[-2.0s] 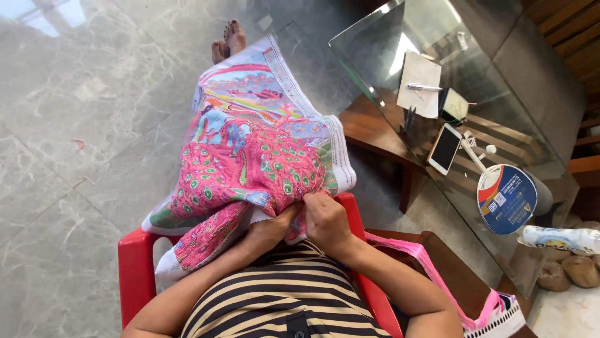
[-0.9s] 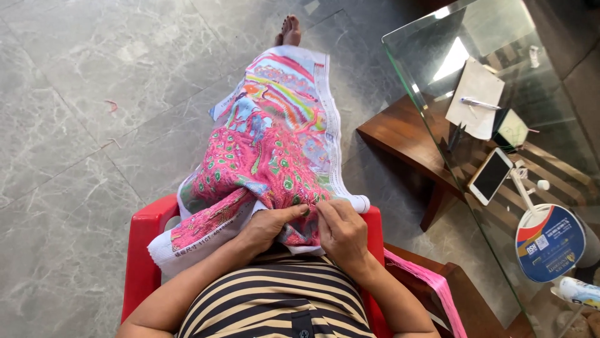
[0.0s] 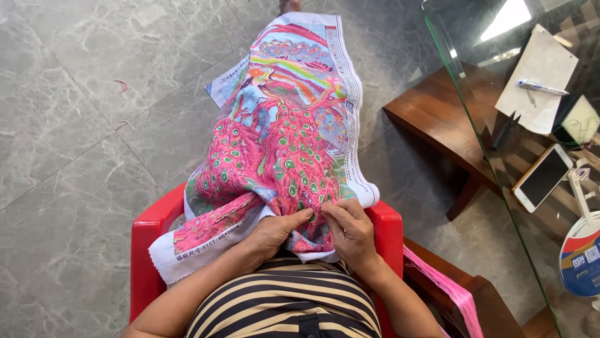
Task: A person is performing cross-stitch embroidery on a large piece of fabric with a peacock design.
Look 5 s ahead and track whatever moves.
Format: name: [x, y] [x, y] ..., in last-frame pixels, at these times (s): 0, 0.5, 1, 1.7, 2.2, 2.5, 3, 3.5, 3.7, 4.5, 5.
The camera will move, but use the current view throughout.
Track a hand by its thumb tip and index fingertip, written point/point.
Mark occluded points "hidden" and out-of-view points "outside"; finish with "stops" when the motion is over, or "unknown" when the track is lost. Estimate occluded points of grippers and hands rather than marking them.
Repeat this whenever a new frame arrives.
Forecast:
needle with pink thread: [319, 210] [317, 211] [317, 210] [316, 211] [316, 210] [317, 209] [315, 209] [316, 207] [314, 210] [319, 208] [316, 224]
right hand: [324, 211]/[321, 209] [324, 214]/[318, 212] [324, 213]/[318, 211] [324, 214]/[319, 213] [324, 211]/[318, 211] [322, 210]/[317, 209] [320, 209]/[315, 209] [325, 211]/[319, 208] [321, 211]/[311, 210] [318, 211]/[316, 206] [338, 236]/[321, 239]

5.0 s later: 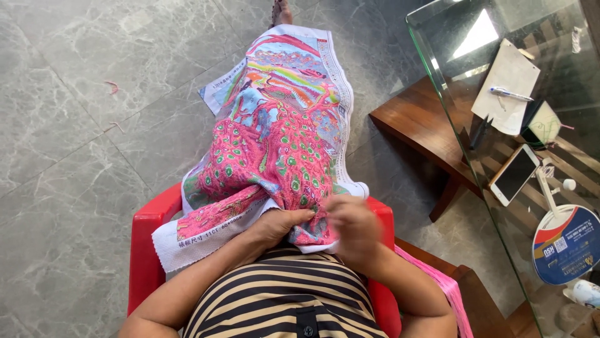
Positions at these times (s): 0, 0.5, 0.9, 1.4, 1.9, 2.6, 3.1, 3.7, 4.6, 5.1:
peacock cross-stitch fabric: [272, 150] [275, 149] [275, 146] [277, 141] stops
needle with pink thread: [322, 208] [380, 268] [328, 204] [326, 196] [326, 197] [325, 198] [325, 192] [324, 195] [329, 198] [313, 190]
left hand: [314, 215]/[316, 208] [314, 213]/[317, 202] [313, 214]/[316, 207] [315, 213]/[319, 208] [317, 213]/[321, 205] [319, 212]/[321, 204] [317, 194]/[319, 194] [314, 201]/[317, 197] [325, 203]/[330, 195] [315, 205]/[317, 196]
right hand: [342, 219]/[326, 223] [447, 328]/[451, 335] [336, 208]/[332, 205] [331, 200]/[327, 196] [330, 198]/[325, 196] [330, 198]/[326, 197] [331, 196]/[326, 194] [331, 196]/[325, 194] [331, 197]/[331, 197] [314, 191]/[316, 189]

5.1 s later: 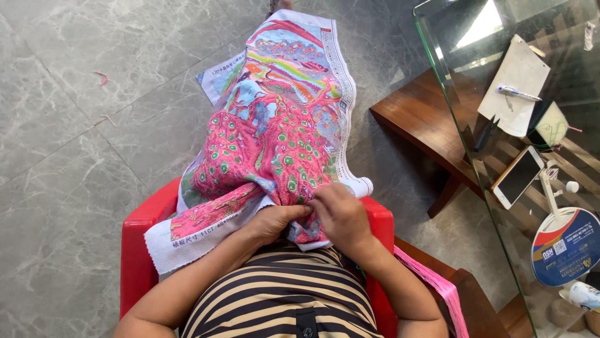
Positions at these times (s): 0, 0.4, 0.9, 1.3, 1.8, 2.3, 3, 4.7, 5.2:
needle with pink thread: [311, 197] [308, 198] [326, 175] [366, 133] [318, 200] [318, 200] [316, 199] [340, 274] [329, 194]
left hand: [313, 210]/[315, 201] [315, 214]/[316, 204] [313, 220]/[318, 208] [311, 219]/[316, 207] [308, 207]/[313, 201] [312, 206]/[316, 198] [310, 203]/[317, 199] [314, 212]/[318, 202] [321, 199]/[324, 195]
right hand: [312, 198]/[314, 197] [312, 201]/[310, 199] [336, 130]/[331, 139] [425, 84]/[419, 85] [326, 203]/[319, 199] [325, 204]/[320, 203] [319, 200]/[317, 202] [364, 316]/[357, 313] [334, 194]/[330, 191]

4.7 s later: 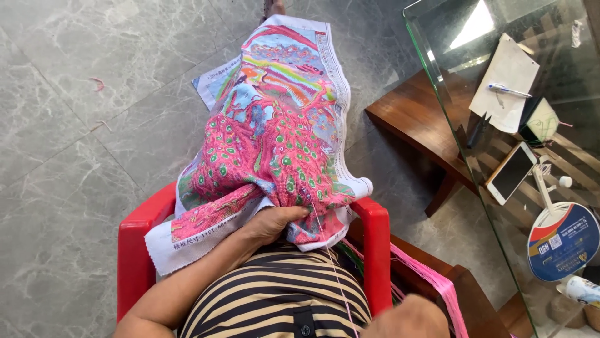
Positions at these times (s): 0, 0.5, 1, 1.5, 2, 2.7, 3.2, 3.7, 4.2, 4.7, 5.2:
peacock cross-stitch fabric: [267, 144] [267, 135] [269, 132] [271, 131] [268, 132] [269, 131] [267, 133] [267, 135] stops
needle with pink thread: [336, 272] [323, 193] [326, 190] [324, 191] [324, 190] [321, 192] [322, 201] [316, 189] [322, 178] [371, 156] [314, 195]
left hand: [310, 212]/[313, 202] [317, 199]/[320, 195] [317, 201]/[320, 197] [326, 200]/[326, 196] [316, 190]/[319, 192] [315, 194]/[318, 193] [318, 200]/[321, 198] [318, 204]/[319, 200] [313, 214]/[315, 206] [311, 213]/[314, 201] [307, 200]/[311, 193]
right hand: [360, 313]/[353, 311] [328, 193]/[324, 190] [329, 192]/[325, 190] [330, 195]/[325, 194] [328, 192]/[325, 191] [323, 193]/[324, 190] [323, 199]/[326, 198] [315, 194]/[316, 189] [328, 150]/[325, 157] [438, 119]/[431, 123] [322, 198]/[315, 194]

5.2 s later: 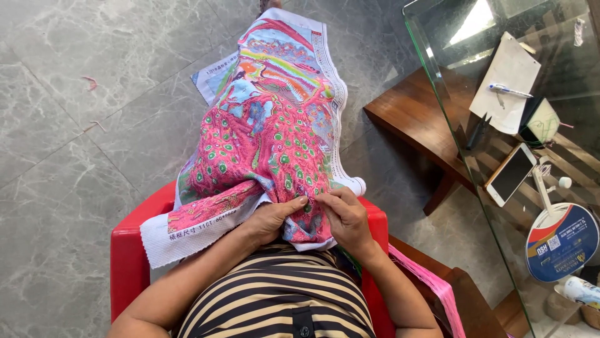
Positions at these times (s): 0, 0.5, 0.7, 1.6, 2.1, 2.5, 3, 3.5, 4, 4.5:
needle with pink thread: [313, 197] [313, 198] [311, 197] [312, 198] [306, 211] [309, 207] [313, 203] [314, 202] [313, 201] [314, 196]
left hand: [306, 201]/[310, 194] [305, 202]/[309, 193] [305, 200]/[309, 193] [311, 205]/[316, 197] [307, 214]/[310, 208] [311, 213]/[315, 200] [309, 208]/[312, 202] [309, 207]/[313, 200] [310, 206]/[315, 200] [309, 198]/[313, 193]
right hand: [322, 201]/[315, 197] [319, 200]/[314, 199] [318, 199]/[313, 199] [316, 196]/[314, 195] [308, 218]/[305, 219] unknown

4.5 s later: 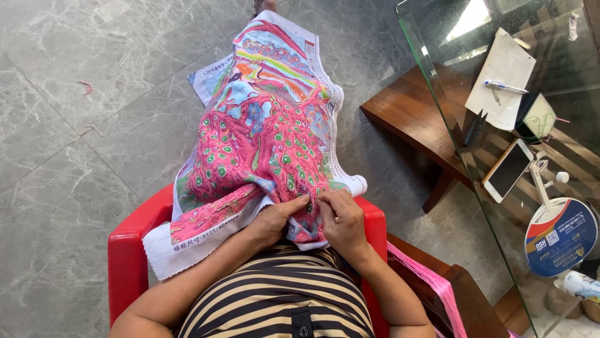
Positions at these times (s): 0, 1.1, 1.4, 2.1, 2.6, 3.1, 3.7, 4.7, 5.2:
needle with pink thread: [314, 197] [311, 199] [310, 199] [312, 199] [302, 185] [340, 129] [305, 198] stops
left hand: [309, 199]/[313, 193] [307, 200]/[312, 197] [306, 200]/[311, 196] [312, 208]/[315, 201] [309, 213]/[309, 211] [304, 209]/[307, 200] [301, 200]/[304, 192] [300, 202]/[305, 193] [307, 207]/[309, 196]
right hand: [319, 199]/[315, 199] [315, 200]/[314, 199] [313, 200]/[313, 200] [312, 196]/[313, 193] [303, 178]/[301, 179] [378, 89]/[373, 94] [311, 201]/[306, 199] [307, 199]/[305, 201] [310, 198]/[309, 197]

